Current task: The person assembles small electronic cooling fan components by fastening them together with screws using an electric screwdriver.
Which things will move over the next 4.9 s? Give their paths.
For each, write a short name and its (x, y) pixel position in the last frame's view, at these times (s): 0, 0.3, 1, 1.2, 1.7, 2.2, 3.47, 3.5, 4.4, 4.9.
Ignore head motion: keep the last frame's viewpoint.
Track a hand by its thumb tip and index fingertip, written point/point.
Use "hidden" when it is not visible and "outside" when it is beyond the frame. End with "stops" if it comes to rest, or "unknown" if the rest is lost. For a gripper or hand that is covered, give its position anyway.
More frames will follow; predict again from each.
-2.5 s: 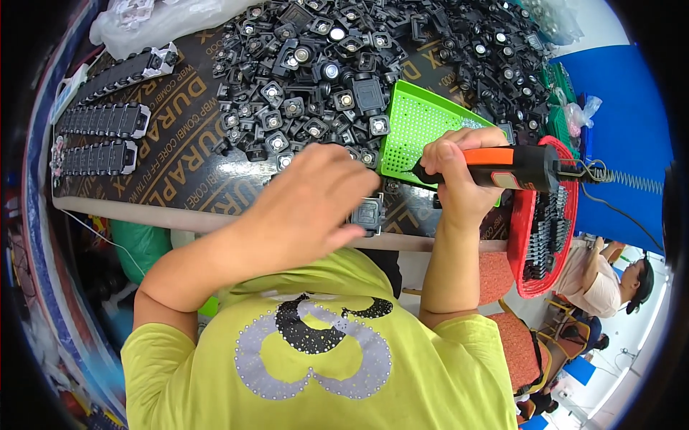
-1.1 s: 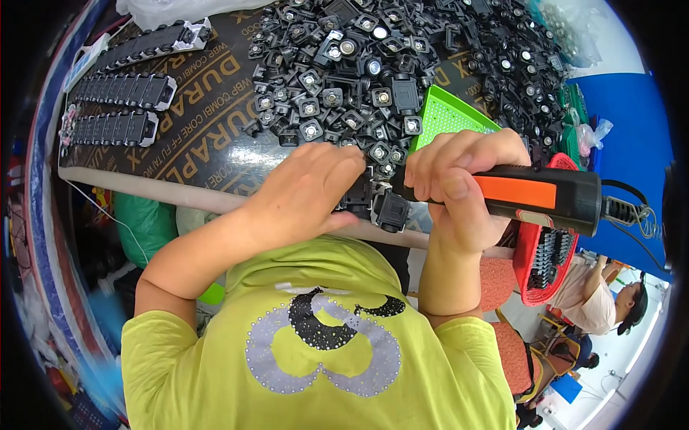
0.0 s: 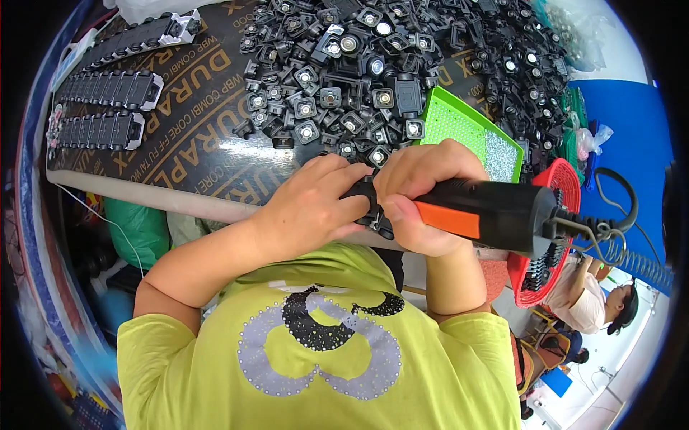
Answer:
black and orange electric screwdriver: (468, 212) (480, 231) (523, 187) (522, 191) (522, 231) (486, 211) (513, 168) (512, 168) (505, 252) (485, 252)
short chain of three black plastic assemblies: (364, 206) (369, 203) (386, 206) stops
left hand: (356, 229)/(356, 207) (354, 231)/(356, 210) (365, 231)/(374, 211) stops
right hand: (373, 205)/(408, 189) (383, 232)/(421, 209) (476, 158)/(500, 163) (476, 161)/(499, 167) (463, 214)/(502, 201) (395, 210)/(437, 196) (458, 136)/(484, 141) (457, 136)/(484, 142) (435, 240)/(477, 228) (414, 228)/(447, 225)

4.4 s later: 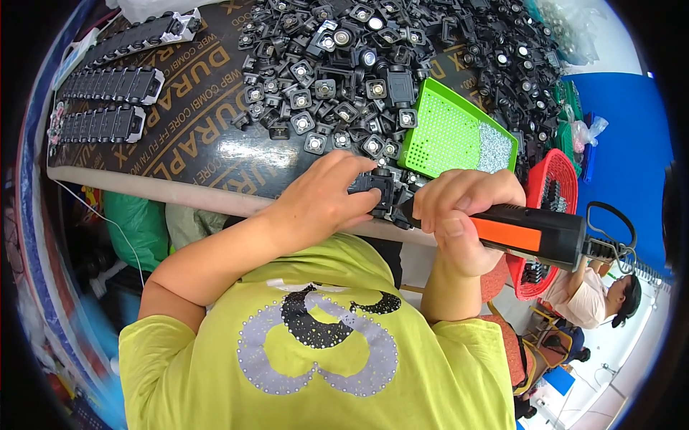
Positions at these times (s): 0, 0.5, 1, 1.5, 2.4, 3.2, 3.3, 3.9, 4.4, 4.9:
black and orange electric screwdriver: (501, 228) (480, 230) (520, 151) (504, 146) (491, 211) (460, 247) (462, 241) (521, 175) (516, 174) (540, 210)
left hand: (361, 217)/(374, 195) (363, 219)/(372, 199) (359, 217)/(372, 197) (359, 217)/(373, 195) (361, 215)/(374, 191) (362, 221)/(372, 196) (363, 220)/(372, 196) (334, 218)/(356, 168) (324, 189)/(359, 175) (331, 193)/(355, 182)
right hand: (429, 217)/(471, 205) (408, 208)/(441, 203) (471, 115)/(495, 126) (449, 115)/(474, 122) (411, 205)/(452, 190) (376, 222)/(412, 212) (379, 215)/(419, 205) (488, 140)/(503, 145) (474, 139)/(496, 148) (539, 187)/(544, 180)

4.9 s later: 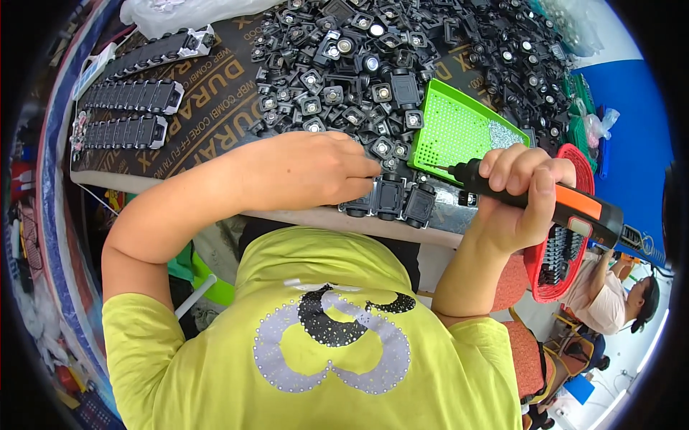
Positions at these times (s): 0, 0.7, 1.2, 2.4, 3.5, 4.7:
black and orange electric screwdriver: (544, 199) (550, 219) (551, 226) (538, 231) (468, 194) (530, 161)
short chain of three black plastic assemblies: (388, 198) (391, 199) (388, 196) (384, 201) (384, 203) (423, 207)
left hand: (341, 193)/(363, 182) (362, 219)/(392, 167) (350, 209)/(377, 166) (334, 227)/(367, 204) (356, 226)/(368, 176) (383, 226)/(401, 177)
right hand: (541, 174)/(546, 167) (546, 197)/(550, 189) (539, 201)/(548, 197) (515, 218)/(533, 199) (381, 181)/(415, 169) (491, 129)/(510, 133)

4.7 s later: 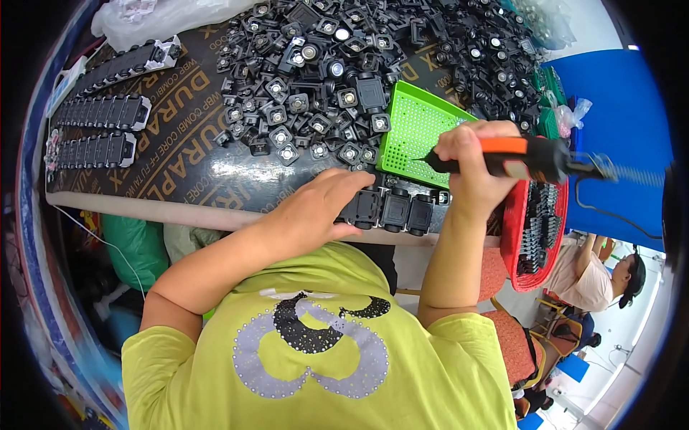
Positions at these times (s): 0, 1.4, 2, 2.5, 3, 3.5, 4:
black and orange electric screwdriver: (501, 158) (478, 234) (467, 238) (457, 242) (497, 164) (492, 166) (480, 199)
right hand: (459, 129)/(479, 132) (413, 239)/(453, 216) (391, 243)/(426, 225) (378, 240)/(411, 221) (455, 137)/(478, 142) (454, 142)/(474, 144) (419, 189)/(455, 175)

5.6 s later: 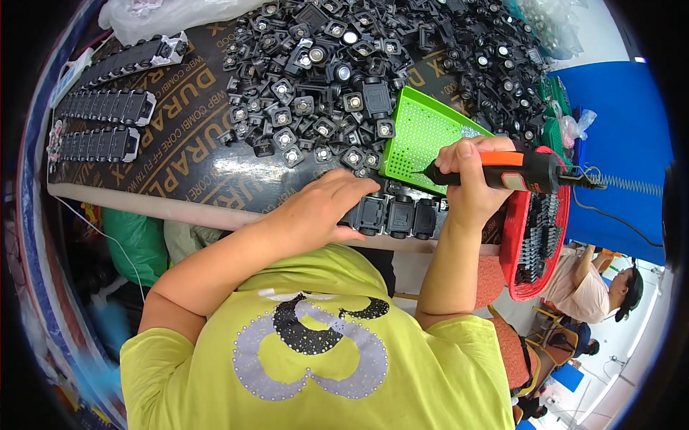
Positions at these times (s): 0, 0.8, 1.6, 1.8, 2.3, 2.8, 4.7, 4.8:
black and orange electric screwdriver: (497, 171) (461, 235) (432, 259) (434, 274) (540, 279) (534, 268) (496, 238) (493, 242)
short chain of three black plastic assemblies: (399, 216) (386, 213) (378, 208) (373, 206) (400, 215) (425, 219) hidden hidden
long chain of black plastic assemblies: (97, 145) (97, 145) (97, 145) (97, 145) (97, 145) (97, 145) (84, 164) (102, 145)
left hand: (358, 235)/(374, 187) (360, 233)/(377, 185) (361, 236)/(376, 186) (359, 236)/(378, 185) (348, 223)/(378, 180) (395, 248)/(441, 226) (74, 151)/(74, 145) (76, 125)/(72, 126)
right hand: (456, 142)/(479, 147) (411, 235)/(449, 213) (374, 225)/(406, 221) (371, 250)/(402, 234) (510, 259)/(527, 243) (477, 234)/(502, 233) (483, 211)/(490, 203) (475, 214)/(484, 203)

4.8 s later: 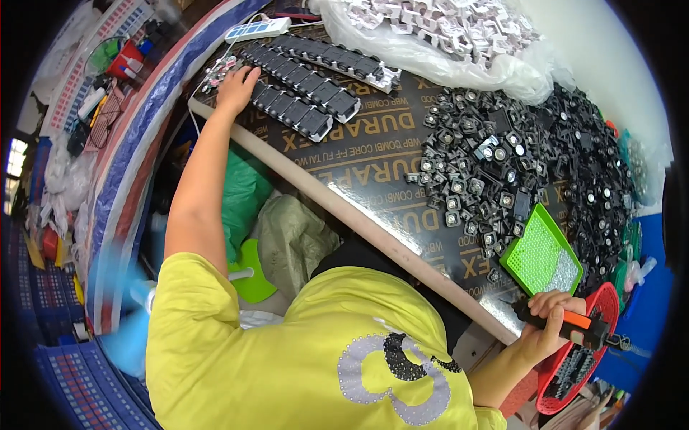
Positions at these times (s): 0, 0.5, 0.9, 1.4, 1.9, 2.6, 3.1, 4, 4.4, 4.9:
black and orange electric screwdriver: (566, 322) (568, 319) (570, 313) (582, 307) stops
long chain of black plastic assemblies: (285, 106) (313, 144) (328, 157) (329, 155) (324, 148) (393, 138) (491, 195) (443, 240) (433, 246) (441, 240)
left hand: (257, 71)/(249, 69) (290, 100)/(277, 90) (297, 112)/(274, 90) (295, 111)/(265, 104) (293, 105)/(277, 100) (385, 95)/(374, 70) (522, 188)/(534, 158) (471, 259)/(471, 254) (452, 263)/(462, 251) (458, 293)/(492, 287)
right hand: (557, 308)/(563, 304) (560, 309)/(568, 299) (543, 313)/(574, 286) (447, 323)/(469, 290) (359, 205)/(372, 160) (386, 221)/(432, 178) (404, 208)/(422, 198) (402, 264)/(391, 246) (488, 318)/(505, 308) (492, 286)/(499, 275)

